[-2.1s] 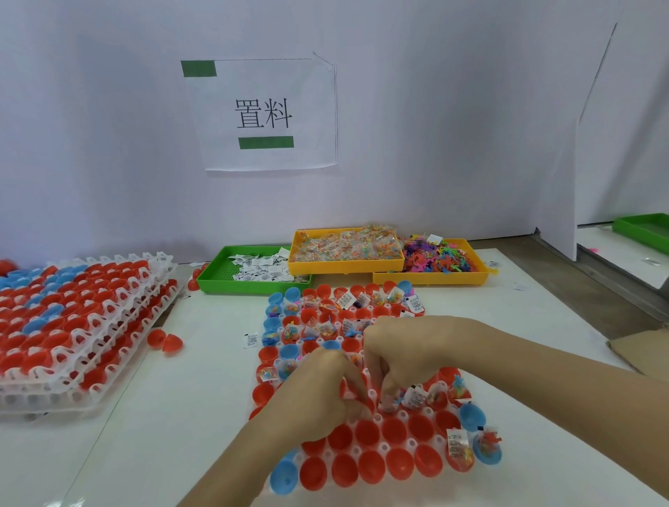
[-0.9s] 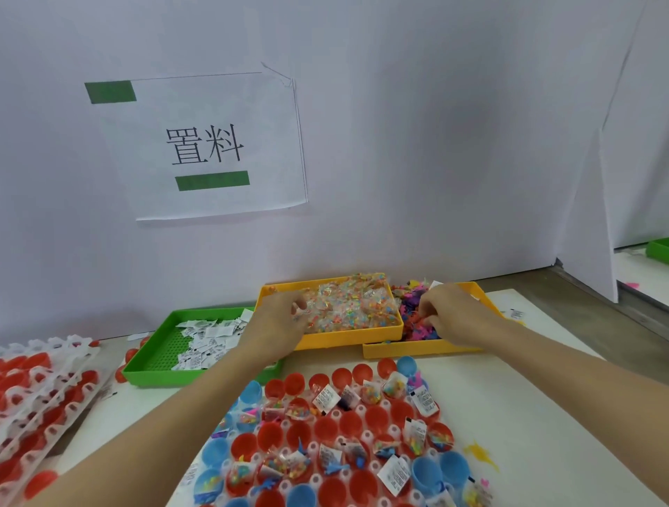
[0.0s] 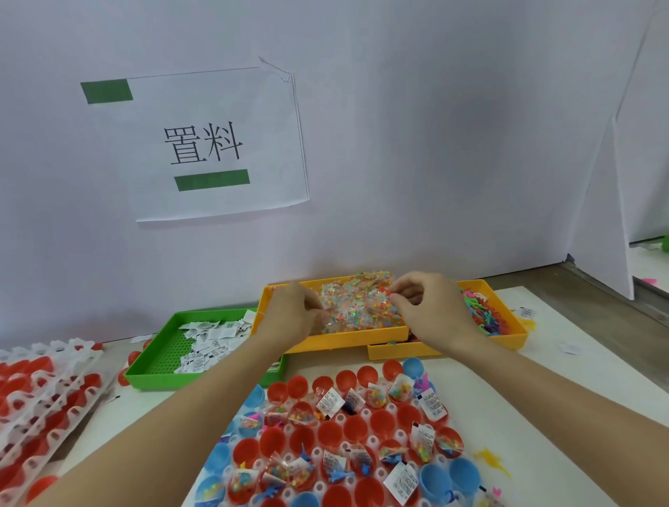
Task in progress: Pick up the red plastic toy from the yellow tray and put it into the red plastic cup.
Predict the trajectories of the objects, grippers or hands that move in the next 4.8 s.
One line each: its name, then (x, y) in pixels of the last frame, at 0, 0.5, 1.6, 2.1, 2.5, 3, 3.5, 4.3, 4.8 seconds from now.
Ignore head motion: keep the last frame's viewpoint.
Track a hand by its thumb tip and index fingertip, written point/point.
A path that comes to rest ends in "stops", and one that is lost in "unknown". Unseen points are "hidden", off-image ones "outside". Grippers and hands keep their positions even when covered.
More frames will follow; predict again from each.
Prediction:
small red plastic toy: (389, 294) (354, 297) (213, 352) (162, 336) (166, 336) (193, 341) (216, 363) (266, 408) hidden
white printed paper packet: hidden hidden hidden hidden hidden (222, 350) (266, 397) (285, 436) (279, 492)
small clear bag of beads: (327, 315) (322, 305) hidden (173, 345) (178, 344) hidden hidden hidden hidden
left hand: (328, 312)/(324, 317) (316, 300)/(317, 306) (209, 349)/(211, 344) (163, 338)/(168, 332) (167, 336)/(173, 329) (205, 342)/(205, 336) (263, 388)/(264, 361) (281, 418)/(293, 400) (262, 455)/(262, 422)
right hand: (393, 292)/(389, 292) (361, 299)/(358, 298) (219, 340)/(208, 354) (240, 341)/(228, 346) (222, 318)/(226, 330) (230, 329)/(218, 337) (269, 372)/(250, 389) (279, 414)/(267, 381) (258, 480)/(261, 458)

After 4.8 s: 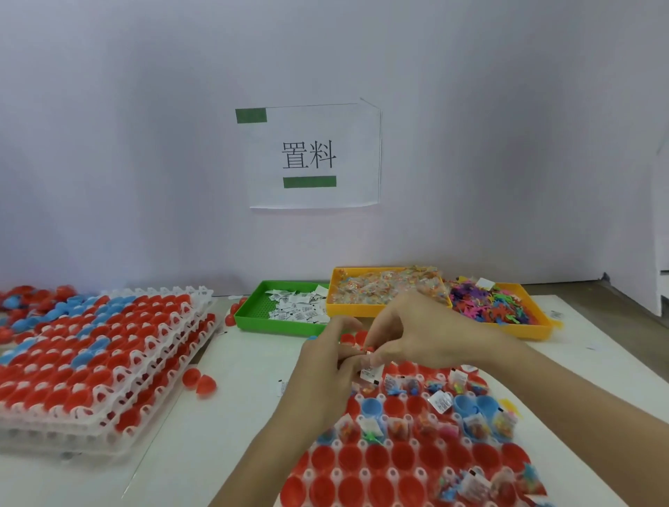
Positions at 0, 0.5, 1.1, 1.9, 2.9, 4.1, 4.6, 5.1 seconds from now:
white printed paper packet: (371, 371) (398, 411) (417, 482) (417, 491) hidden (416, 484) (415, 483) (410, 482)
left hand: (359, 353)/(362, 331) (393, 395)/(399, 385) (431, 494)/(413, 476) (429, 498)/(416, 479) (422, 486)/(417, 474) (428, 482)/(417, 475) stops
right hand: (362, 360)/(360, 352) (388, 396)/(390, 394) (411, 468)/(409, 469) (412, 472)/(402, 472) (405, 473)/(397, 475) (409, 481)/(407, 465) (403, 479)/(403, 456) (408, 471)/(407, 469)

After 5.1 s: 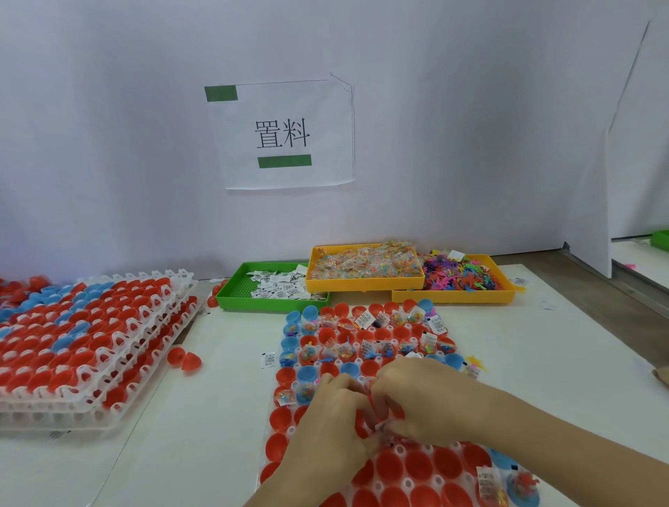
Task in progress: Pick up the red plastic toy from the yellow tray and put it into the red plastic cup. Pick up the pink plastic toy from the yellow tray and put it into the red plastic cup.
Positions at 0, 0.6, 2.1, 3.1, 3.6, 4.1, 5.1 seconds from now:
small orange-red plastic toy: hidden hidden hidden hidden hidden (432, 246) (319, 253)
left hand: (399, 427)/(386, 418) (334, 347)/(333, 354) (390, 259)/(391, 254) (368, 252)/(372, 246) (370, 256)/(370, 256) (376, 256)/(375, 255) (323, 258)/(327, 256)
right hand: (380, 417)/(380, 417) (372, 426)/(366, 422) (443, 262)/(436, 258) (442, 272)/(437, 276) (456, 258)/(454, 260) (439, 247)/(437, 244) (325, 254)/(320, 260)

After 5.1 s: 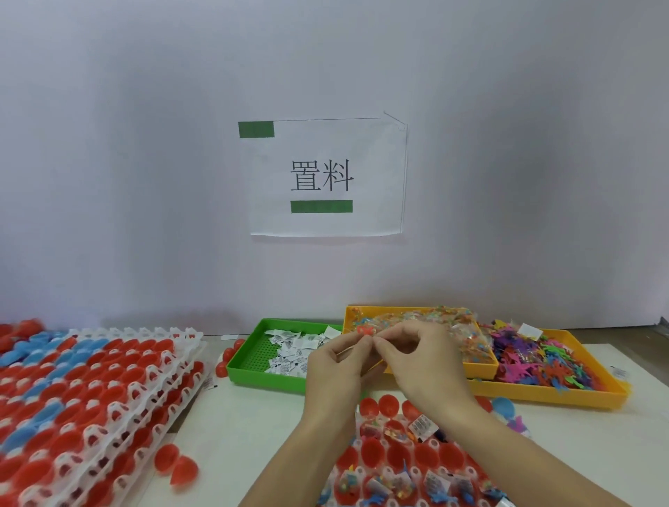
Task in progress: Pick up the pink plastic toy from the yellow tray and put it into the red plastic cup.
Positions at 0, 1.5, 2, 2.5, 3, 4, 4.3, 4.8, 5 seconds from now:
small orange-red plastic toy: (367, 331) (293, 342) (328, 343) (338, 344) (333, 342) hidden hidden (346, 341) (351, 341)
white printed paper packet: hidden (322, 330) (343, 354) (342, 351) (341, 348) (348, 347) (348, 347) (358, 350) (363, 349)
left hand: (371, 340)/(374, 334) (297, 345)/(301, 341) (339, 349)/(335, 341) (342, 350)/(342, 340) (339, 351)/(341, 339) (346, 343)/(349, 332) (346, 343)/(350, 332) (357, 346)/(356, 335) (363, 346)/(368, 336)
right hand: (375, 335)/(369, 344) (326, 325)/(333, 341) (345, 344)/(340, 335) (344, 343)/(343, 340) (342, 347)/(332, 342) (354, 337)/(345, 340) (357, 334)/(350, 325) (357, 344)/(347, 339) (361, 345)/(356, 342)

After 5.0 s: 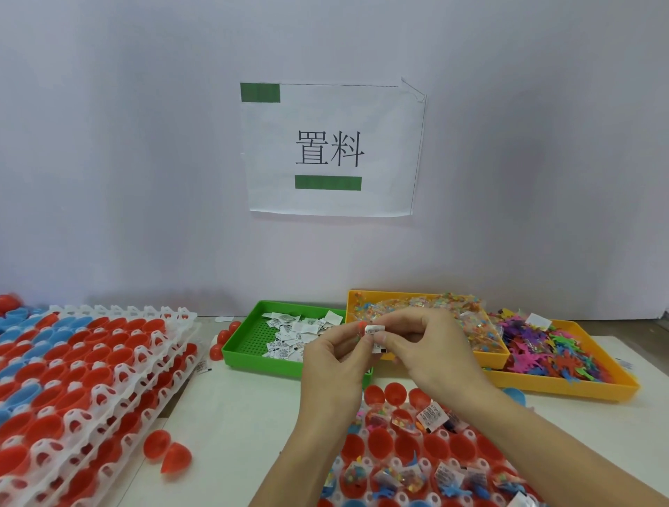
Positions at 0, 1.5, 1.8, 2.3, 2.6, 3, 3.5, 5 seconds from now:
white printed paper packet: (374, 335) outside outside outside outside outside outside outside
left hand: (374, 332)/(380, 321) outside/(451, 490) outside outside outside outside outside outside
right hand: (372, 330)/(368, 327) outside outside outside outside outside outside outside

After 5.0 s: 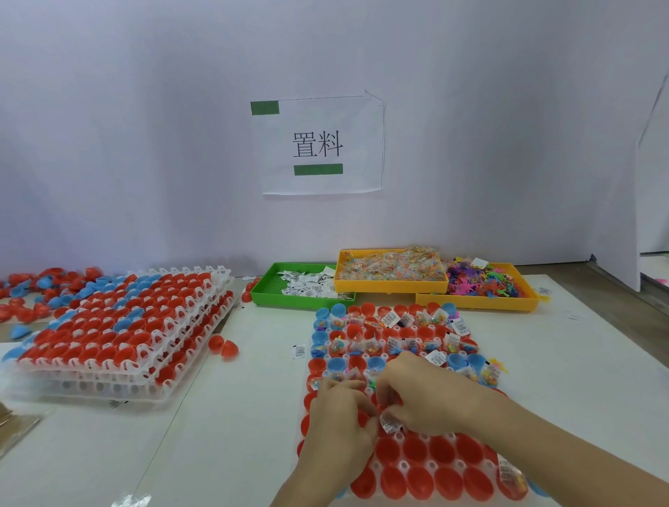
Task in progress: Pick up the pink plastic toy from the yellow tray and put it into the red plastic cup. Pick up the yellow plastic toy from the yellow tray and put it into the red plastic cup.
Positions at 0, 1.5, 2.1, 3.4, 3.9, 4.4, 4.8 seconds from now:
left hand: (377, 408)/(384, 406) (394, 409)/(383, 415) (387, 406)/(379, 409) (384, 410)/(384, 408) (370, 407)/(371, 389) (348, 338)/(357, 344) (324, 289)/(329, 286)
right hand: (387, 404)/(394, 412) (388, 403)/(385, 412) (392, 402)/(384, 408) (400, 394)/(381, 400) (394, 394)/(383, 405) (389, 354)/(380, 357) (442, 276)/(429, 271)

